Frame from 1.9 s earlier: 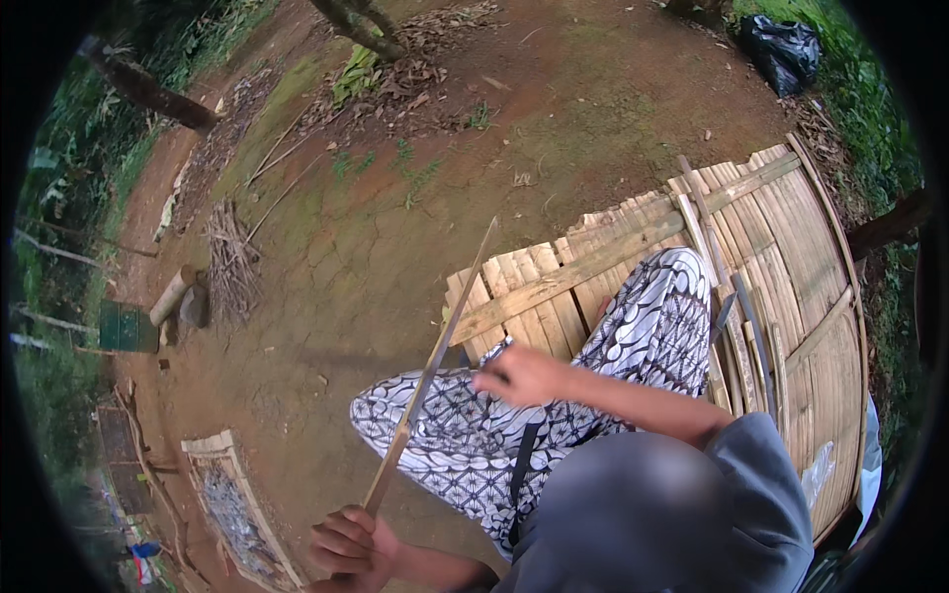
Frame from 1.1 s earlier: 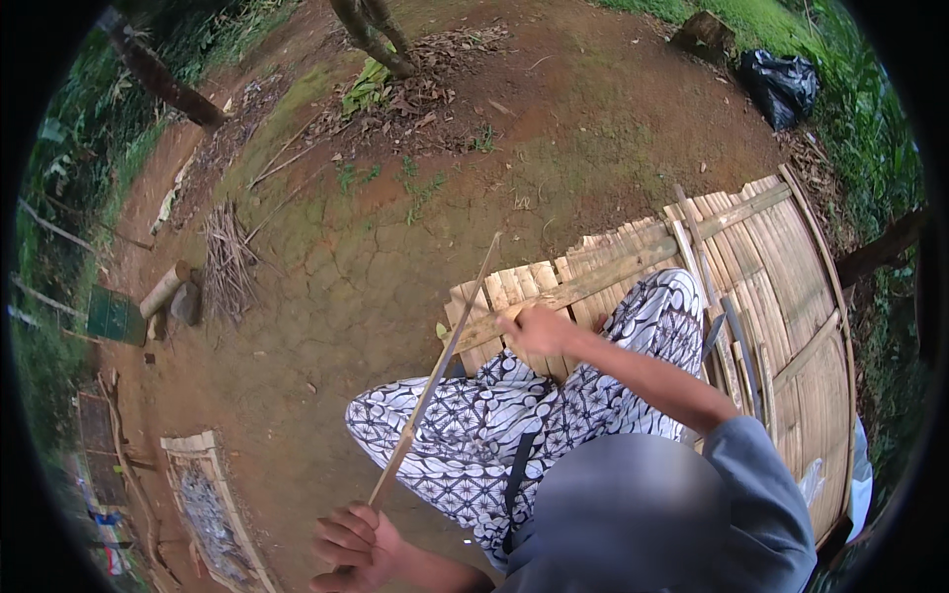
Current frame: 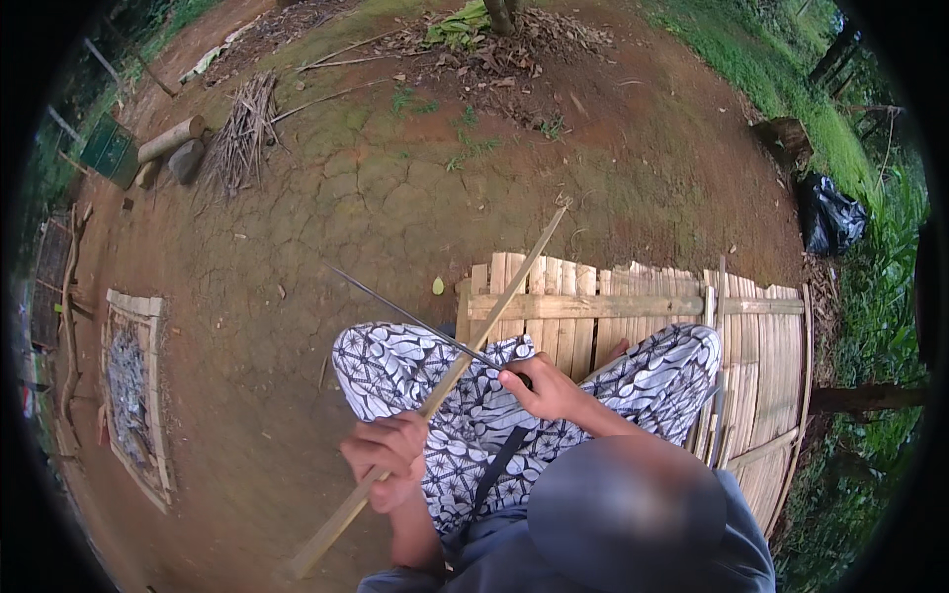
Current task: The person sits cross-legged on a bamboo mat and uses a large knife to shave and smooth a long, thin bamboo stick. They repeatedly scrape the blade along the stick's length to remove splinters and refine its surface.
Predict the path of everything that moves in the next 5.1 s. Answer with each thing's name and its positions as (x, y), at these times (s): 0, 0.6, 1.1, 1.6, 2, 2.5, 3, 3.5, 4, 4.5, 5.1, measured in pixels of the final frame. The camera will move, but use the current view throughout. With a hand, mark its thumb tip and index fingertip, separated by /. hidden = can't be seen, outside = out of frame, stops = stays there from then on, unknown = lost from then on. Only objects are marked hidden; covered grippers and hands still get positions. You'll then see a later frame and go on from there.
long thin bamboo stick: (439, 394) (474, 381) (449, 380) (432, 375) (426, 382) (451, 385) (437, 391) (358, 388) (419, 397) (418, 396) (425, 383)
large dark-bladed knife: (430, 328) (498, 320) (463, 328) (464, 317) (487, 273) (499, 284) (472, 286) (439, 317) (416, 341) (378, 367) (448, 335)
left hand: (369, 505)/(400, 479) (476, 525)/(462, 487) (400, 509)/(418, 478) (316, 503)/(384, 488) (281, 522)/(352, 505) (364, 573)/(413, 513) (347, 488)/(345, 486) outside/(304, 577) (214, 575)/(294, 552) (191, 572)/(282, 558) (198, 551)/(286, 545)
right hand: (495, 381)/(502, 383) (529, 360)/(538, 374) (510, 351)/(517, 368) (500, 344)/(511, 365) (512, 318)/(523, 343) (519, 331)/(528, 351) (509, 335)/(519, 363) (477, 369)/(484, 386) (489, 394)/(497, 395) (473, 417)/(477, 420) (490, 380)/(493, 388)

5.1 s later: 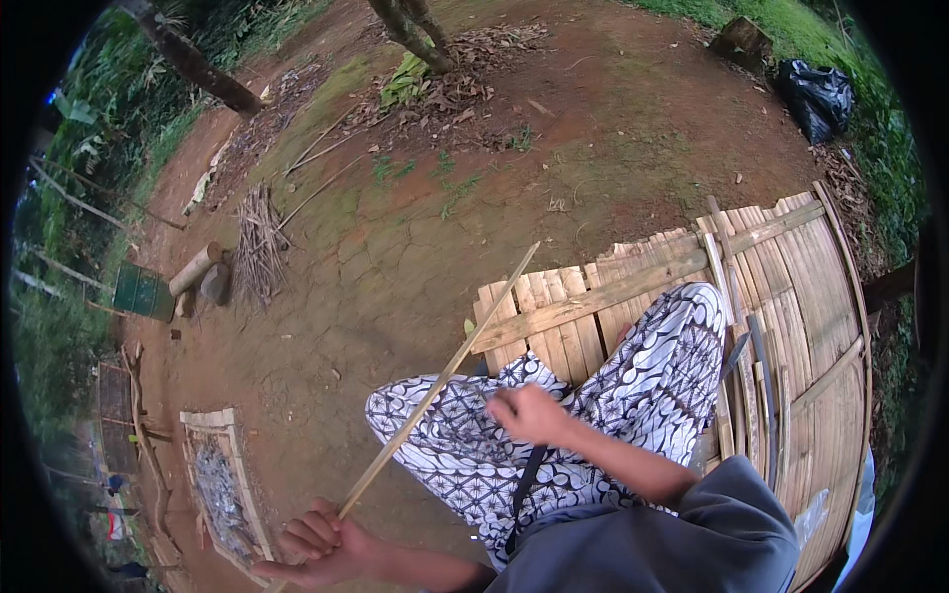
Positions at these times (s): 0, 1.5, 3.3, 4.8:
long thin bamboo stick: (411, 423) (435, 404) hidden (433, 407)
large dark-bladed knife: (445, 377) (453, 341) (533, 311) (489, 356)
left hand: (255, 565)/(319, 557) (288, 564)/(362, 535) unknown
right hand: (490, 405)/(503, 410) (494, 381)/(511, 395) (560, 381)/(564, 414) (520, 400)/(533, 415)

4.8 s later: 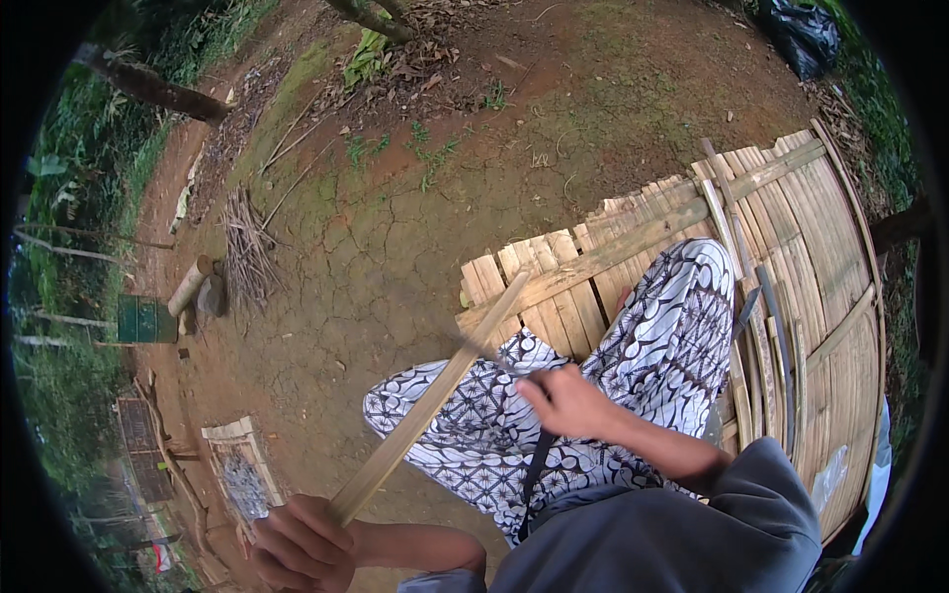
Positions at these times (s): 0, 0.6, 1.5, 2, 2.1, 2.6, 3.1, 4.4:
long thin bamboo stick: (414, 424) (378, 426) (377, 413) (362, 425) (375, 421) (386, 420) (361, 410) (383, 403)
large dark-bladed knife: (477, 347) (444, 353) (467, 308) (478, 300) (475, 323) (445, 323) (466, 325) (448, 342)
left hand: outside/(305, 582) (217, 559)/(272, 554) (201, 542)/(266, 551) (187, 542)/(240, 547) (197, 562)/(252, 559) (204, 571)/(258, 567) (173, 537)/(226, 533) (173, 548)/(225, 543)
right hand: (515, 393)/(532, 404) (493, 405)/(509, 408) (489, 342)/(515, 373) (508, 358)/(524, 385) (506, 366)/(524, 393) (503, 376)/(518, 402) (490, 371)/(504, 384) (494, 372)/(507, 395)

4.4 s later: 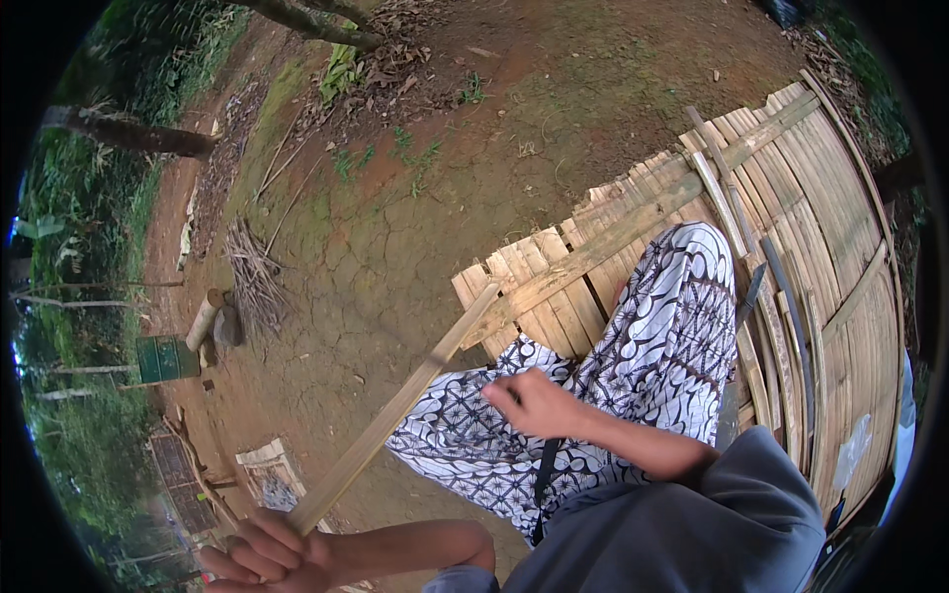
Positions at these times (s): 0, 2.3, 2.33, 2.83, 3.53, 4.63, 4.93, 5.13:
long thin bamboo stick: (372, 439) (360, 423) (358, 427) (350, 436) (310, 481) (335, 469) (344, 457) (353, 455)
large dark-bladed knife: (437, 363) (440, 302) (474, 300) (467, 294) (497, 271) (433, 373) (423, 372) (351, 421)
left hand: (206, 583)/(248, 575) (199, 554)/(237, 549) (199, 554)/(235, 546) (203, 548)/(226, 533) (178, 560)/(195, 547) (209, 592)/(248, 560) (207, 589)/(248, 561) outside/(254, 571)
right hand: (484, 390)/(504, 407) (497, 335)/(515, 345) (505, 324)/(524, 335) (510, 327)/(529, 340) (519, 306)/(537, 307) (494, 425)/(504, 419) (484, 450)/(497, 445) (474, 463)/(483, 448)

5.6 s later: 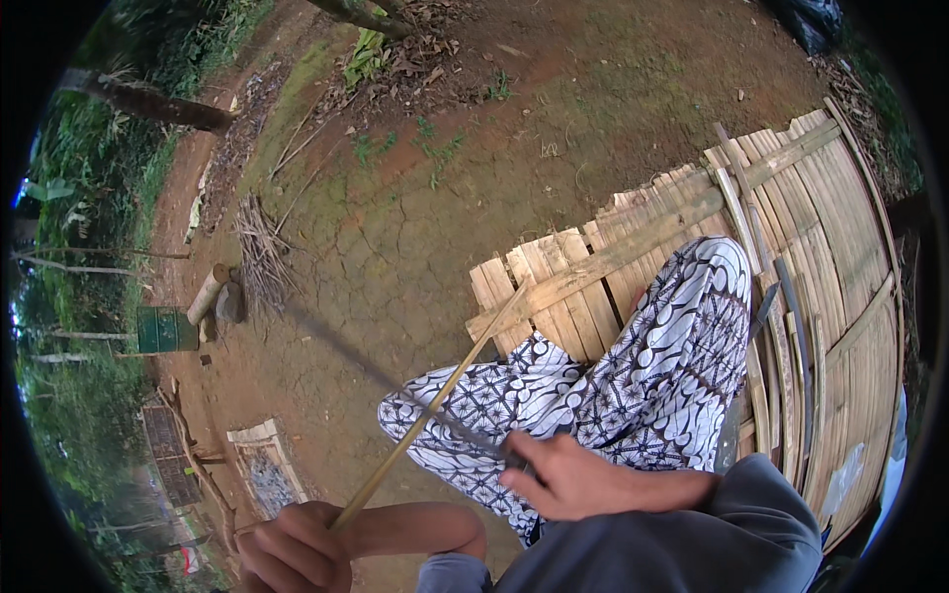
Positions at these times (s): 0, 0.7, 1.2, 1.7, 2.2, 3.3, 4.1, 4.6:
long thin bamboo stick: (403, 443) (411, 443) (446, 445) (413, 425) (405, 423) (414, 420) (408, 408) (407, 442)
large dark-bladed knife: (408, 396) (394, 400) (516, 358) (492, 368) (414, 357) (415, 338) (416, 350) (385, 385)
left hand: outside outside outside outside/(343, 558) outside/(335, 543) outside/(362, 547) outside/(346, 527) outside/(326, 562)
right hand: (502, 473)/(516, 459) (502, 477)/(517, 458) (548, 422)/(563, 415) (526, 415)/(531, 413) (508, 417)/(516, 403) (503, 422)/(517, 406) (499, 435)/(513, 424) (505, 454)/(517, 439)

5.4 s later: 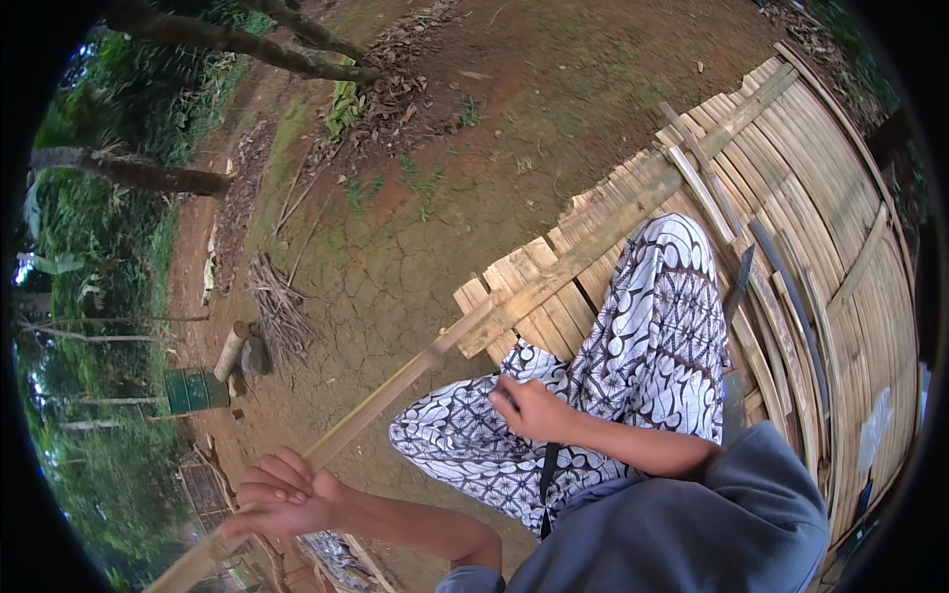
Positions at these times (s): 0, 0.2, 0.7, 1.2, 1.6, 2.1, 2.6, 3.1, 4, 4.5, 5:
long thin bamboo stick: (354, 423) (358, 420) (368, 426) (369, 426) (357, 423) (356, 426) (364, 428) (389, 421) (395, 423) (388, 430) (393, 432)
large dark-bladed knife: (445, 362) (477, 328) (462, 353) (366, 406) (430, 364) (471, 308) (448, 337) (404, 378) (473, 306) (473, 309) (415, 393)
left hand: (226, 538)/(285, 506) (227, 542)/(283, 508) (248, 573)/(307, 532) (243, 566)/(303, 526) (230, 533)/(288, 509) (236, 540)/(295, 516) (243, 548)/(300, 526) (268, 573)/(328, 547) (277, 575)/(332, 553) (270, 565)/(318, 545) (286, 583)/(339, 553)
right hand: (492, 398)/(506, 391) (503, 375)/(524, 375) (492, 400)/(506, 397) (478, 431)/(486, 422) (477, 414)/(494, 412) (498, 351)/(520, 353) (489, 349)/(508, 350) (475, 352)/(504, 351) (515, 304)/(547, 294) (517, 314)/(543, 308) (501, 369)/(510, 363)

